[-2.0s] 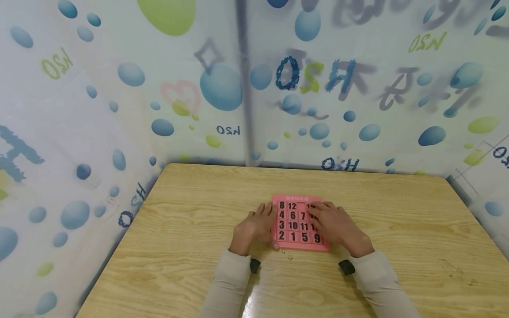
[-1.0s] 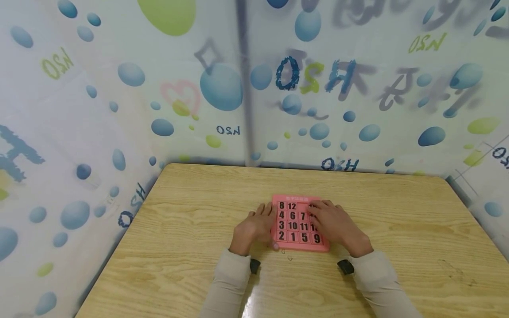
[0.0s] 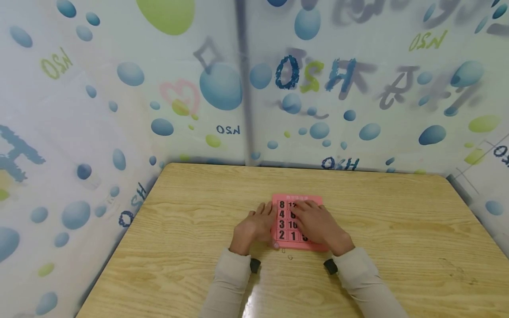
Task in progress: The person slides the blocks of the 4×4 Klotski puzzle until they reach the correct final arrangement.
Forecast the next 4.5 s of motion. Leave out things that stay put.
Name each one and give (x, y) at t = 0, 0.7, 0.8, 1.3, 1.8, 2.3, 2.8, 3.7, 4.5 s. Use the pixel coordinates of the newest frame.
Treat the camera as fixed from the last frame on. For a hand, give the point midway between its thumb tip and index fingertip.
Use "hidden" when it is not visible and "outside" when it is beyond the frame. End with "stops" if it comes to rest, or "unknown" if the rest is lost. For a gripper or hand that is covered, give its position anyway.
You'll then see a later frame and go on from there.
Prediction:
pink number 12 tile: (293, 205) (297, 205) (298, 205) (301, 205) (303, 206) hidden hidden hidden hidden
right hand: (288, 215) (292, 215) (293, 215) (296, 215) (298, 214) (286, 213) (277, 215) (282, 215) (285, 215)

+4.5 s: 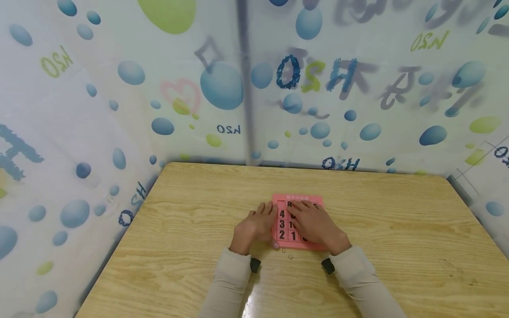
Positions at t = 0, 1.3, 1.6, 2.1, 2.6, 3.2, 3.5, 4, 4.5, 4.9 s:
right hand: (285, 215) (287, 216) (281, 220) (276, 223) (277, 222) (276, 219) stops

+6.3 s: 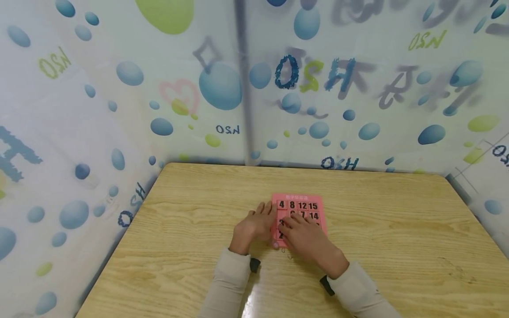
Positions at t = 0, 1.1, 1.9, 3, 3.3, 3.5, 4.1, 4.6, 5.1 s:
right hand: (276, 233) (276, 227) (275, 224) (277, 229) (277, 238) (276, 242) stops

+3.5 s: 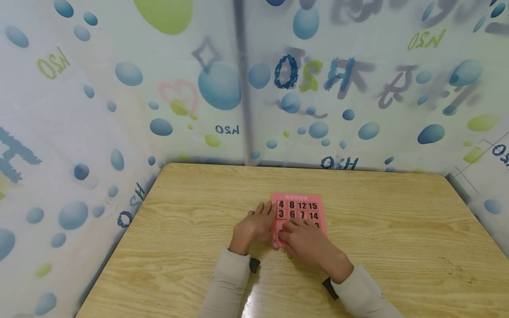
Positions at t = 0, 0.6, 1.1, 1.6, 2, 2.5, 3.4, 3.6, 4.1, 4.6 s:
pink number 2 tile: (281, 234) (281, 234) (281, 232) (282, 229) (281, 226) stops
right hand: (275, 242) (276, 243) (276, 245) (275, 243) (275, 239) (275, 235) (284, 239) (287, 240) (291, 245) (287, 245)

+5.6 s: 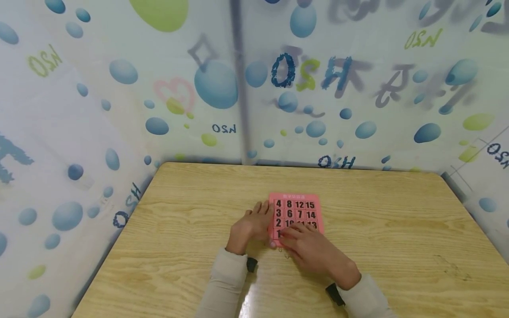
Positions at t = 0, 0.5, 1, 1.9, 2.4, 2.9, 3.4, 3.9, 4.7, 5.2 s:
pink number 5 tile: hidden hidden (302, 235) (298, 234) (295, 234) (292, 234) stops
right hand: (277, 246) (281, 244) (296, 242) (294, 245) (290, 245) (288, 245) (287, 246) (304, 240) (311, 245) (303, 245)

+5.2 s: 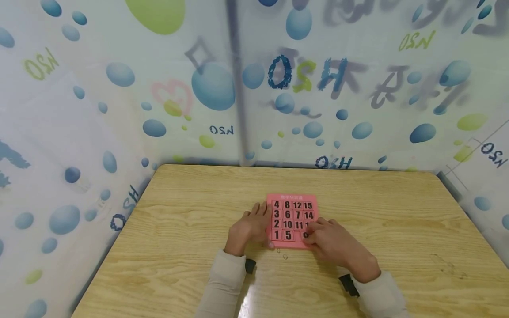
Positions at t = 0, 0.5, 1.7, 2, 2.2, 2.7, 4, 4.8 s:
right hand: (302, 246) (295, 245) (303, 233) (303, 235) (303, 235) (303, 236) (304, 237) (306, 241)

